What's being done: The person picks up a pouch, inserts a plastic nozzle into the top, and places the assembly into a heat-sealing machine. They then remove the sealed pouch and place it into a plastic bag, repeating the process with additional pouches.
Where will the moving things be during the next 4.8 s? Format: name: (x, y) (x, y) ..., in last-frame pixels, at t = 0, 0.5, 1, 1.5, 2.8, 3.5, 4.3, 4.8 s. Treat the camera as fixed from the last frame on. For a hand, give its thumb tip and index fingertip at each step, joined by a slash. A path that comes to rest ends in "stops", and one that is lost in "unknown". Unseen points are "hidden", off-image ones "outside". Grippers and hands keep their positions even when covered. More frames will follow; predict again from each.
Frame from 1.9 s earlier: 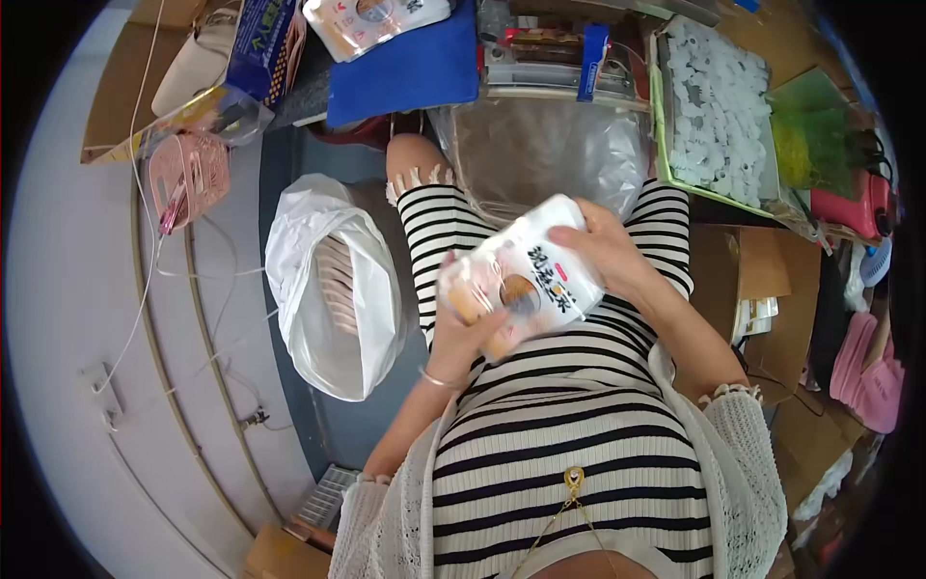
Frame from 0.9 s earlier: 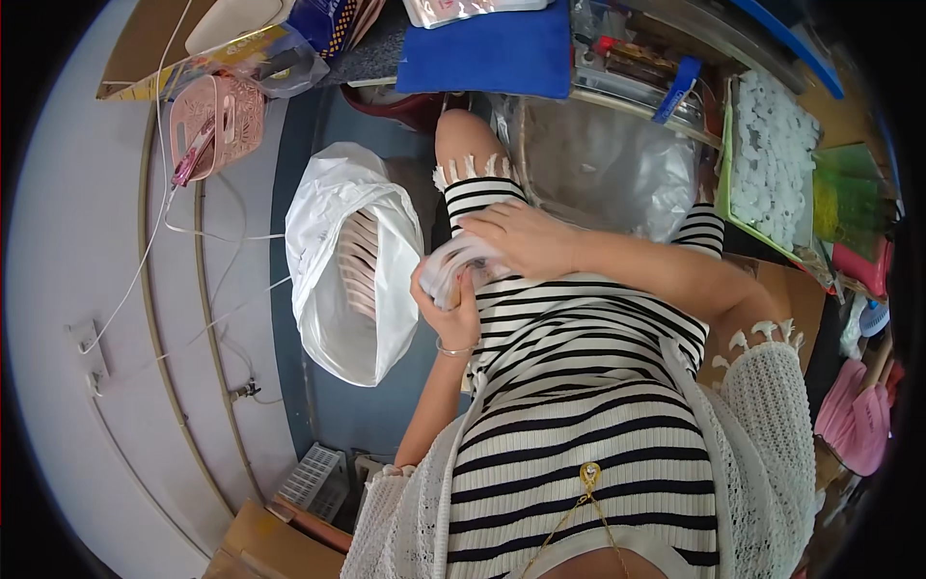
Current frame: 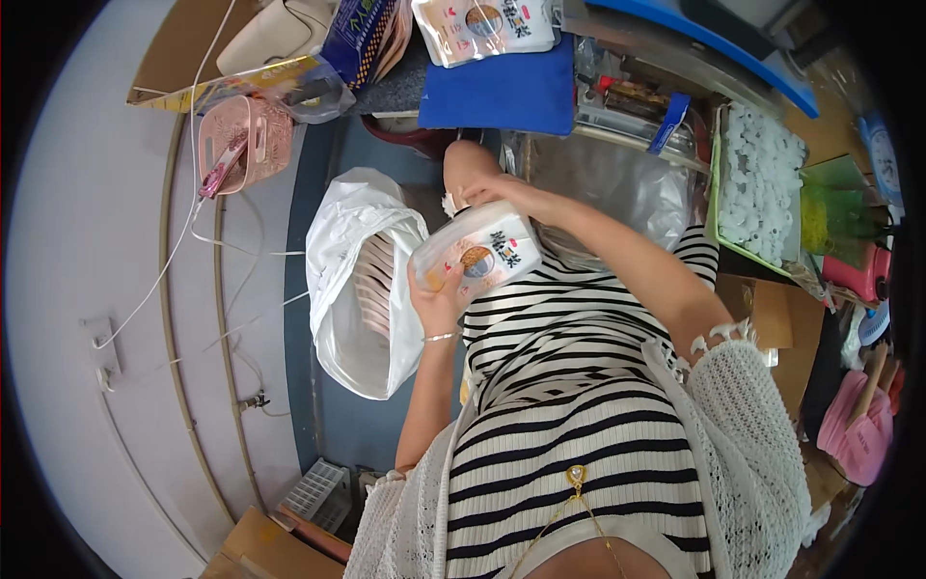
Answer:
stack of printed pouches: (476, 255) (719, 12) hidden hidden hidden hidden hidden hidden
printed pouch: hidden hidden hidden hidden (798, 203) (818, 158) (818, 135) hidden
printed pouch: hidden hidden hidden hidden hidden hidden (798, 183) (781, 171)
white plastic nozzle: hidden hidden hidden hidden (789, 162) (804, 144) (821, 120) hidden
white plastic nozzle: hidden hidden hidden hidden hidden hidden (825, 158) (778, 115)
left hand: (456, 266)/(422, 248) (498, 85)/(414, 48) outside (692, 49)/outside (778, 187)/(767, 189) (790, 118)/(778, 127) (798, 189)/(782, 186) (775, 144)/(766, 152)
right hand: (468, 183)/(465, 208) (629, 116)/(611, 90) (798, 304)/(798, 293) (848, 195)/(847, 183) (793, 152)/(788, 145) (829, 183)/(827, 172) (830, 150)/(826, 138) (829, 156)/(828, 147)

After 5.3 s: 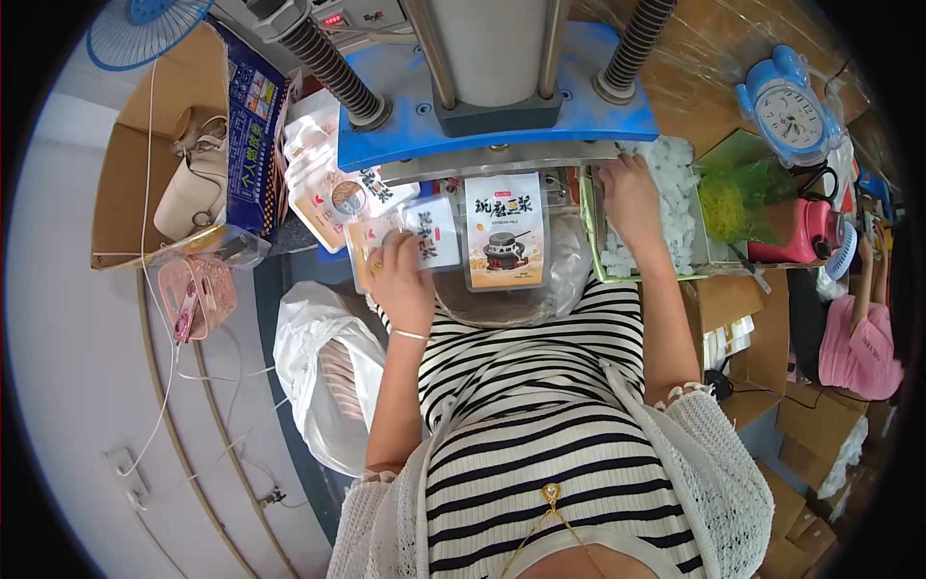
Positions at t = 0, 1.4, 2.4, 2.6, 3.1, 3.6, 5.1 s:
printed pouch: (405, 240) (497, 237) hidden hidden hidden hidden hidden
printed pouch: hidden hidden (507, 272) (515, 268) (495, 228) (495, 228) hidden
printed pouch: hidden hidden hidden hidden hidden (475, 248) (478, 227)
white plastic nozzle: hidden hidden hidden hidden hidden (545, 192) (495, 195)
left hand: (423, 240)/(404, 228) (481, 212)/(471, 214) (510, 257)/(506, 259) (508, 247)/(509, 248) (450, 215)/(437, 215) (467, 263)/(455, 263) (504, 264)/(497, 268)
right hand: (609, 176)/(609, 165) (597, 210)/(599, 196) (516, 215)/(511, 200) (524, 208)/(521, 194) (597, 186)/(603, 181) (541, 203)/(542, 191) (513, 211)/(513, 199)

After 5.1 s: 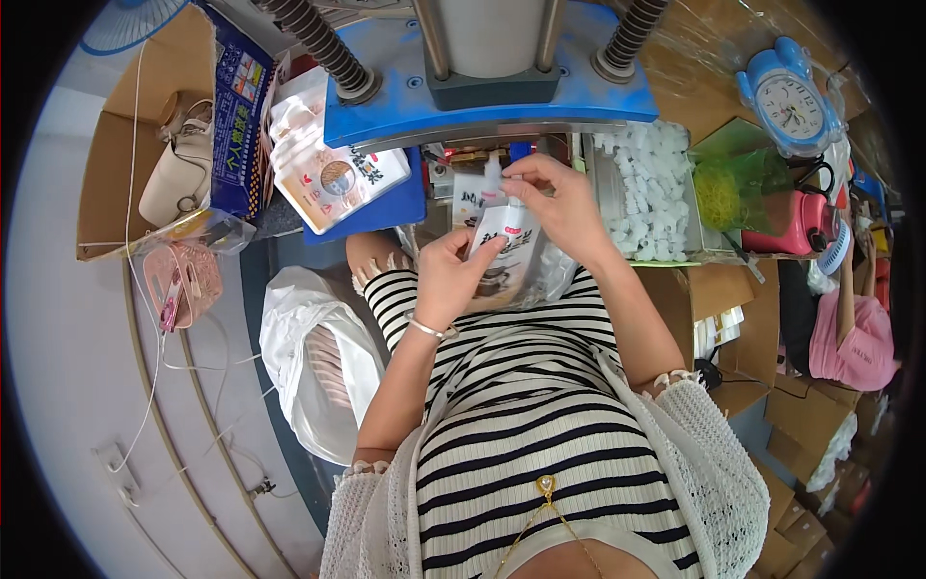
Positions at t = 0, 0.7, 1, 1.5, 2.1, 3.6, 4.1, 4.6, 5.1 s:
printed pouch: (501, 255) (505, 200) (505, 200) hidden hidden hidden hidden hidden hidden
printed pouch: hidden (341, 169) (387, 201) (512, 241) (504, 197) hidden hidden hidden hidden
printed pouch: hidden hidden hidden hidden hidden (352, 190) (501, 243) (519, 252) (499, 219)
left hand: (501, 242)/(493, 247) (412, 190)/(378, 167) (420, 222)/(406, 206) (505, 221)/(500, 232) (443, 164)/(421, 165) (420, 198)/(387, 187) (504, 243)/(490, 246) (519, 238)/(516, 240) (482, 188)/(473, 191)
right hand: (512, 185)/(511, 172) (608, 150)/(605, 130) (624, 152)/(620, 138) (527, 172)/(518, 160) (609, 158)/(614, 153) (617, 168)/(617, 155) (538, 184)/(526, 165) (541, 185)/(532, 168) (608, 150)/(609, 140)

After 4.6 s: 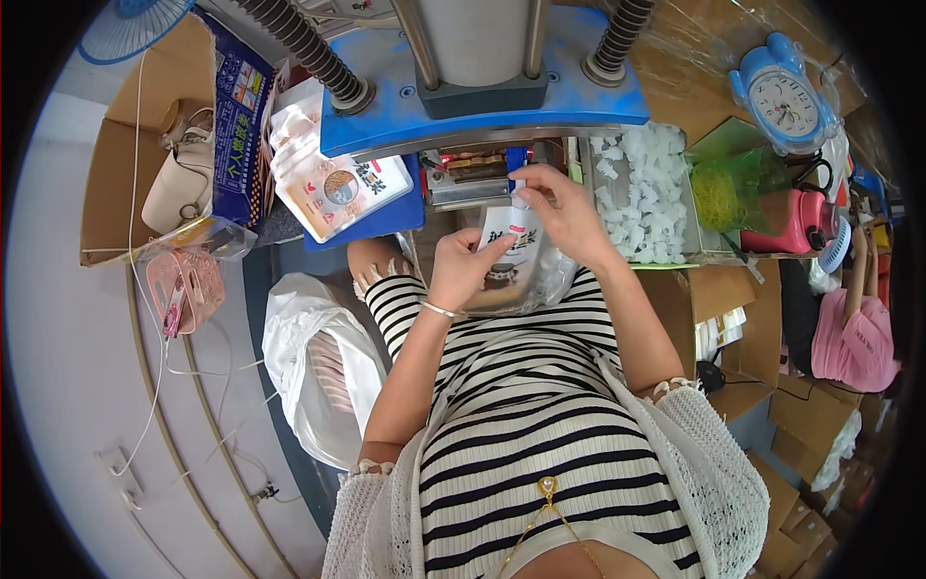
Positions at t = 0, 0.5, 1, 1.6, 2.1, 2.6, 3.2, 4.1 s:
printed pouch: (506, 258) (484, 225) (486, 220) hidden hidden hidden hidden hidden
printed pouch: hidden hidden (386, 224) (480, 244) (487, 218) (487, 218) hidden hidden
printed pouch: hidden hidden hidden hidden (341, 196) (484, 255) (490, 222) hidden
white plastic nozzle: hidden hidden (598, 159) (478, 170) (476, 165) (474, 161) hidden hidden
left hand: (507, 243)/(505, 245) (467, 195)/(459, 198) (400, 240)/(385, 236) (479, 219)/(480, 224) (392, 203)/(363, 191) (486, 252)/(473, 253) (459, 204)/(439, 204) (470, 250)/(460, 249)
right hand: (525, 190)/(517, 173) (594, 151)/(594, 141) (595, 167)/(591, 158) (545, 166)/(535, 158) (602, 140)/(601, 132) (508, 195)/(504, 175) (602, 163)/(601, 151) (606, 176)/(605, 163)

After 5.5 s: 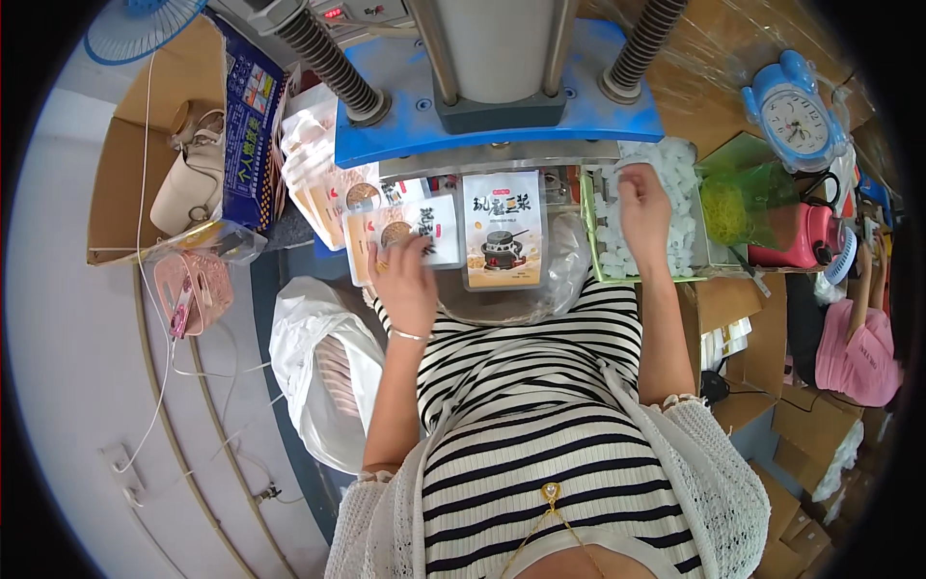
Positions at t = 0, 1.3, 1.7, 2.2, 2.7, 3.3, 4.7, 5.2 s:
printed pouch: (404, 239) (513, 268) (500, 232) (499, 236) hidden hidden hidden hidden
printed pouch: hidden hidden hidden (390, 253) (508, 273) (505, 233) hidden hidden
printed pouch: hidden hidden hidden hidden hidden (382, 208) (504, 237) (504, 237)
printed pouch: hidden hidden hidden hidden hidden hidden (406, 244) (504, 273)
white plastic nozzle: (616, 177) (521, 208) hidden hidden hidden hidden hidden hidden
left hand: (433, 250)/(414, 235) (507, 250)/(502, 255) (484, 203)/(488, 209) (415, 253)/(398, 248) (509, 254)/(505, 258) (421, 214)/(397, 210) (431, 248)/(415, 235) (500, 270)/(490, 268)
right hand: (615, 183)/(616, 179) (522, 205)/(517, 189) (599, 189)/(601, 177) (593, 203)/(593, 193) (520, 209)/(511, 193) (609, 168)/(606, 159) (608, 184)/(609, 167) (548, 211)/(538, 207)

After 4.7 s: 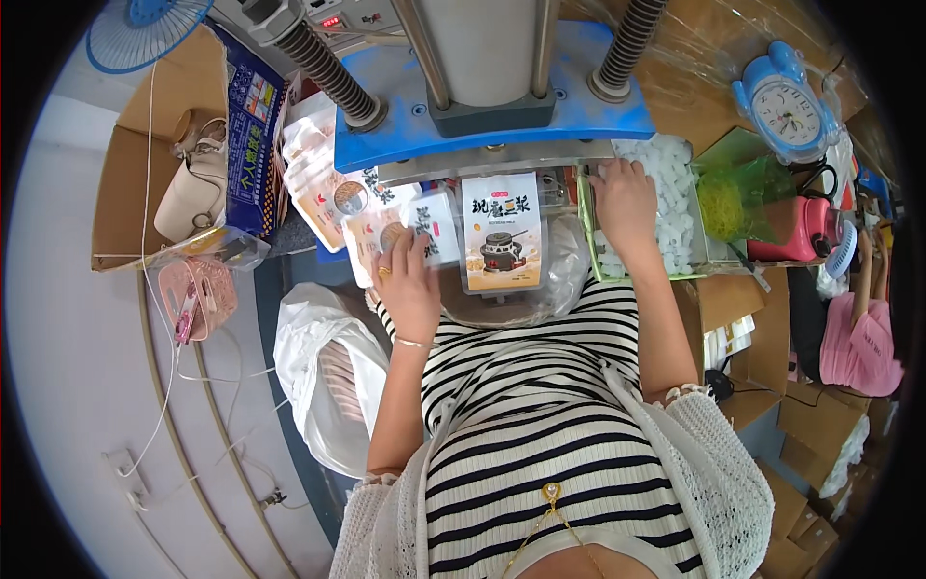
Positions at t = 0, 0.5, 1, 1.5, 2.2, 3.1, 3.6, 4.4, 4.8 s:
printed pouch: (402, 239) (499, 267) (503, 232) (495, 235) (495, 235) hidden hidden hidden hidden
printed pouch: hidden hidden hidden (389, 231) (522, 263) (509, 217) (509, 217) hidden hidden
printed pouch: hidden hidden hidden hidden hidden (382, 201) (500, 244) (527, 264) (512, 224)
white plastic nozzle: hidden (523, 213) (500, 167) hidden hidden hidden hidden hidden hidden
white plastic nozzle: hidden hidden hidden hidden (541, 203) (511, 181) (494, 169) hidden hidden
left hand: (428, 244)/(412, 232) (497, 266)/(486, 264) (493, 210)/(495, 221) (432, 251)/(420, 233) (510, 260)/(500, 262) (435, 208)/(408, 201) (481, 256)/(474, 252) (511, 243)/(512, 254) (490, 199)/(489, 216)
right hand: (604, 180)/(605, 164) (543, 206)/(532, 202) (600, 175)/(595, 164) (603, 195)/(605, 180) (550, 198)/(549, 185) (610, 195)/(608, 184) (558, 203)/(541, 198) (544, 204)/(537, 188) (616, 181)/(616, 168)

